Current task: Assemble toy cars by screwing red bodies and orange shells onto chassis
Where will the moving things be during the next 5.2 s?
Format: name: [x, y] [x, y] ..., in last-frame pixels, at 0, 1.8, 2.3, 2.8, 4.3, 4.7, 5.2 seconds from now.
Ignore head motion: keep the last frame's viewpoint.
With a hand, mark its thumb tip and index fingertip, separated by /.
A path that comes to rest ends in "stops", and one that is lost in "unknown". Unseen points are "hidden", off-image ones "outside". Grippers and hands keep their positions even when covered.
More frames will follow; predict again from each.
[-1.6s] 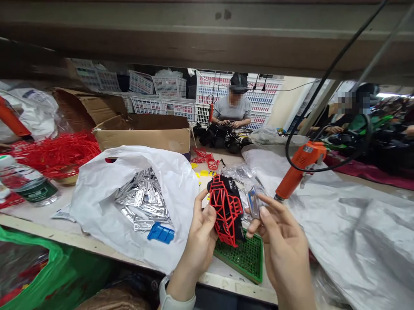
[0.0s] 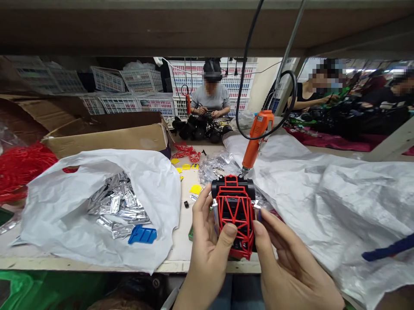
red and black toy car body: [234, 215] [177, 220] [180, 225] stops
silver side panel: [257, 209] [177, 214] [182, 223] [181, 223] [185, 220] stops
orange electric screwdriver: [257, 141] [258, 148] [233, 174] [228, 179] [228, 176] [232, 184] [230, 184]
left hand: [229, 217]/[203, 186] [175, 208]/[163, 197] [180, 212]/[172, 195] [178, 211]/[171, 195] [180, 209]/[170, 196] stops
right hand: [256, 225]/[261, 213] [251, 163]/[254, 154] [215, 189]/[215, 184] [212, 191]/[214, 189] [215, 186]/[218, 181] [217, 193]/[221, 190] [217, 192]/[220, 189]

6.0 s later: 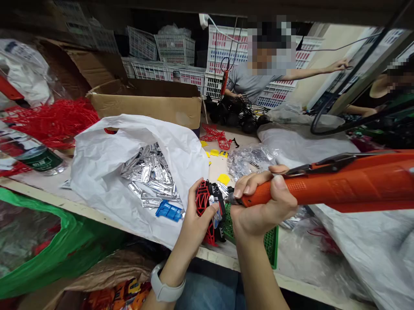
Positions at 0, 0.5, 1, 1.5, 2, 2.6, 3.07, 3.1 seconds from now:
red and black toy car body: [210, 213] [209, 215] [235, 260] [257, 278] [254, 274] [212, 224] stops
silver side panel: [217, 212] [214, 216] [234, 293] outside [253, 306] [214, 221] [218, 224] [217, 224]
orange electric screwdriver: [330, 185] [336, 204] [380, 225] [379, 227] [376, 227] [366, 225] [346, 216] [343, 214]
left hand: [215, 200]/[203, 180] [214, 203]/[199, 181] outside/[250, 230] outside/[264, 225] outside/[262, 225] [205, 192]/[196, 184] [208, 194]/[202, 184] [208, 194]/[202, 184]
right hand: [275, 175]/[271, 172] [332, 186]/[318, 174] outside outside outside/[404, 192] [407, 203]/[379, 187] [317, 195]/[316, 182] [314, 195]/[314, 182]

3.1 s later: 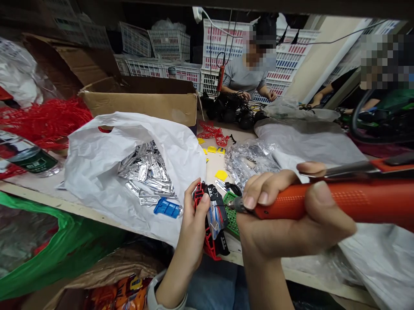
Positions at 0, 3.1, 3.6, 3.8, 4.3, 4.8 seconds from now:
red and black toy car body: [212, 220] hidden [313, 224] [305, 219] [287, 210] [277, 230]
orange electric screwdriver: [330, 201] [359, 143] stops
yellow toy car roof piece: hidden hidden [285, 229] [286, 226] [279, 212] [301, 239]
left hand: [205, 190]/[199, 180] [232, 156]/[229, 150] [290, 241]/[267, 229] [293, 232]/[273, 220] [289, 226]/[268, 212] [290, 227]/[285, 196]

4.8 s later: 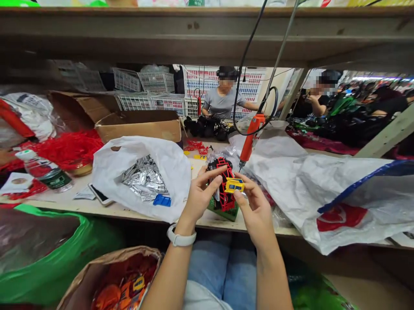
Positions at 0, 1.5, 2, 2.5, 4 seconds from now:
red and black toy car body: [223, 183] [216, 183] [216, 180] [216, 177] [229, 188]
yellow toy car roof piece: [234, 185] [255, 207] hidden hidden [239, 192]
left hand: [223, 175]/[227, 167] [201, 175]/[191, 160] unknown
right hand: [236, 190]/[235, 190] [252, 210]/[242, 199] unknown

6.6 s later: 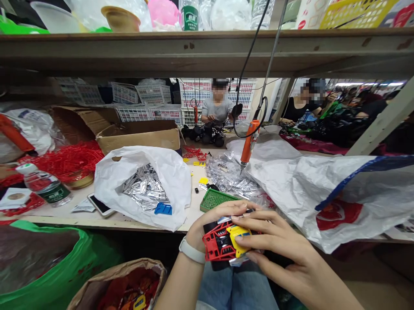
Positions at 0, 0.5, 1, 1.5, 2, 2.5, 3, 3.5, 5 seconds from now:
red and black toy car body: [226, 241] [226, 235] [235, 211] [223, 202] [222, 200] [222, 202] [225, 200] [223, 203] [198, 219]
orange electric screwdriver: [250, 142] [250, 142] [250, 142] [250, 142] [250, 142] [250, 142] [250, 142] [250, 142] [238, 167]
yellow toy car roof piece: [240, 239] [238, 229] [241, 211] [228, 202] [224, 200] [224, 202] [229, 199] [227, 205] [201, 214]
left hand: [251, 214]/[259, 211] [244, 206]/[239, 203] [246, 212]/[227, 180] [231, 203]/[213, 175] [224, 202]/[213, 175] [223, 197]/[212, 176] [233, 201]/[217, 176] [233, 209]/[220, 178] [200, 210]/[190, 198]
right hand: [247, 247]/[235, 244] [246, 235]/[232, 235] [242, 208]/[240, 218] [230, 203]/[228, 181] [226, 199]/[227, 181] [229, 198]/[228, 181] [231, 195]/[230, 182] [233, 195]/[232, 183] [227, 175]/[229, 169]

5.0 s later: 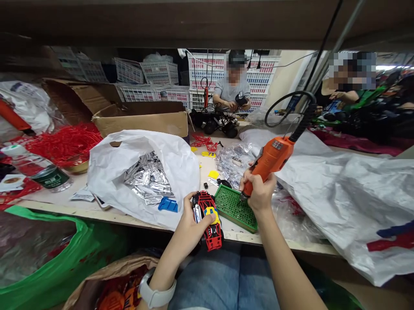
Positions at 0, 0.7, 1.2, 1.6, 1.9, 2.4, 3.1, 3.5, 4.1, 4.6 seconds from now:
orange electric screwdriver: [267, 165] [311, 168] [281, 176] [278, 176] [286, 169] [281, 173] [316, 174] [295, 183] [294, 195] [289, 171]
right hand: [248, 173]/[251, 166] [265, 178]/[267, 165] [246, 186]/[249, 173] [247, 186]/[248, 175] [260, 178]/[264, 166] [256, 180]/[259, 172] [272, 186]/[271, 172] [258, 194]/[258, 180] [253, 201]/[256, 189] [261, 179]/[264, 174]

